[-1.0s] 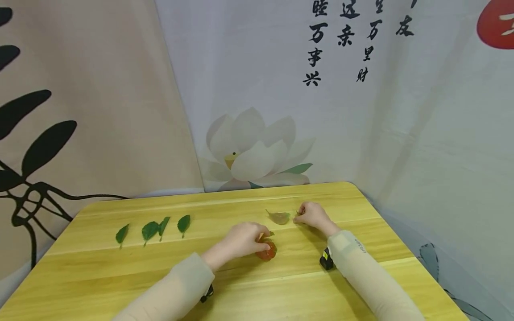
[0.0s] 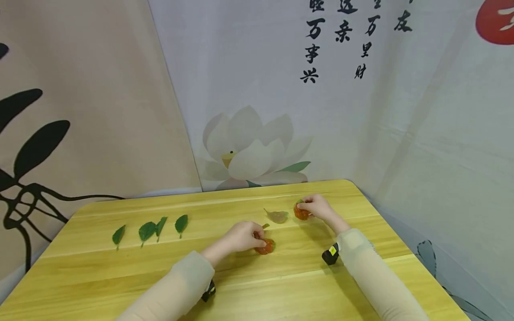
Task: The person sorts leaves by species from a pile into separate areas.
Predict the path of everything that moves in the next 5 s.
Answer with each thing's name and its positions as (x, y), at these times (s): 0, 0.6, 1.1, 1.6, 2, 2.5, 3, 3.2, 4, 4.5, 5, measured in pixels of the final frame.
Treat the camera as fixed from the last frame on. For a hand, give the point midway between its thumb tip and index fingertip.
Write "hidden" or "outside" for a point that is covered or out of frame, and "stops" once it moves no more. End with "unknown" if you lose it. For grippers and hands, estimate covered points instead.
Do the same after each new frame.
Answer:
round red leaf: (266, 247) (266, 247) (266, 247) (264, 245) (261, 244) (247, 237) (213, 244) (204, 254) (193, 263) stops
red-orange leaf: (302, 211) (297, 218) (298, 219) (299, 224) stops
left hand: (260, 243) (260, 243) (259, 243) (258, 241) (256, 240) (241, 234) (210, 237) (202, 245) (191, 258) stops
right hand: (294, 208) (287, 207) (290, 215) (293, 219) stops

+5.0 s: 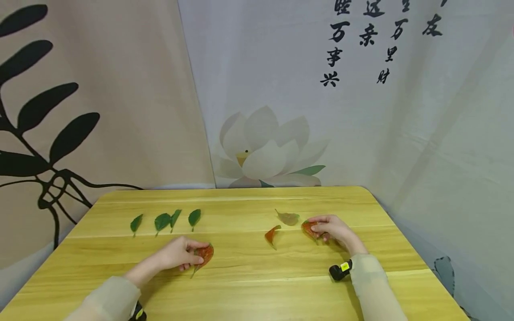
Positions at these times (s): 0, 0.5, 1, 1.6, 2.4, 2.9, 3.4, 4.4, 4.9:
red-orange leaf: (309, 229) (311, 232) (280, 238) (235, 254) (231, 254) (229, 254) stops
left hand: (203, 252) (204, 251) (203, 250) (203, 251) (204, 250) (204, 250) (205, 249) (208, 240) (231, 227)
right hand: (305, 224) (305, 226) (274, 234) (229, 249) (225, 253) (223, 255) (221, 253) (236, 237) (267, 224)

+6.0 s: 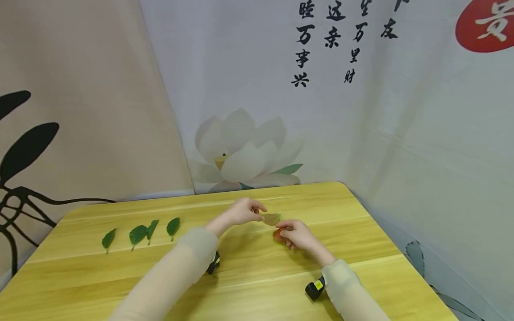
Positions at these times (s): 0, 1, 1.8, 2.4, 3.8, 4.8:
red-green leaf with pale underside: (271, 218) (272, 215) (268, 211) (264, 211) (249, 227) (244, 256)
left hand: (261, 215) (268, 222) (261, 210) (260, 204) (245, 223) (242, 251)

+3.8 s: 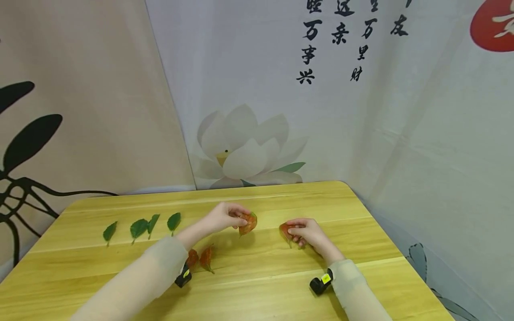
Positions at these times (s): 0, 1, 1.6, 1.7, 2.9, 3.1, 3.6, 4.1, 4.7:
curled red leaf: (287, 231) (286, 231) (286, 231) (286, 231) (285, 232) (286, 231) (281, 236) (261, 250) (257, 252)
red-green leaf with pale underside: (248, 223) (242, 250) (243, 253) (242, 251) (233, 256) stops
left hand: (245, 218) (240, 246) (242, 248) (241, 247) (228, 254) stops
right hand: (282, 227) (282, 227) (282, 227) (281, 227) (281, 227) (282, 227) (277, 230) (256, 246) (252, 252)

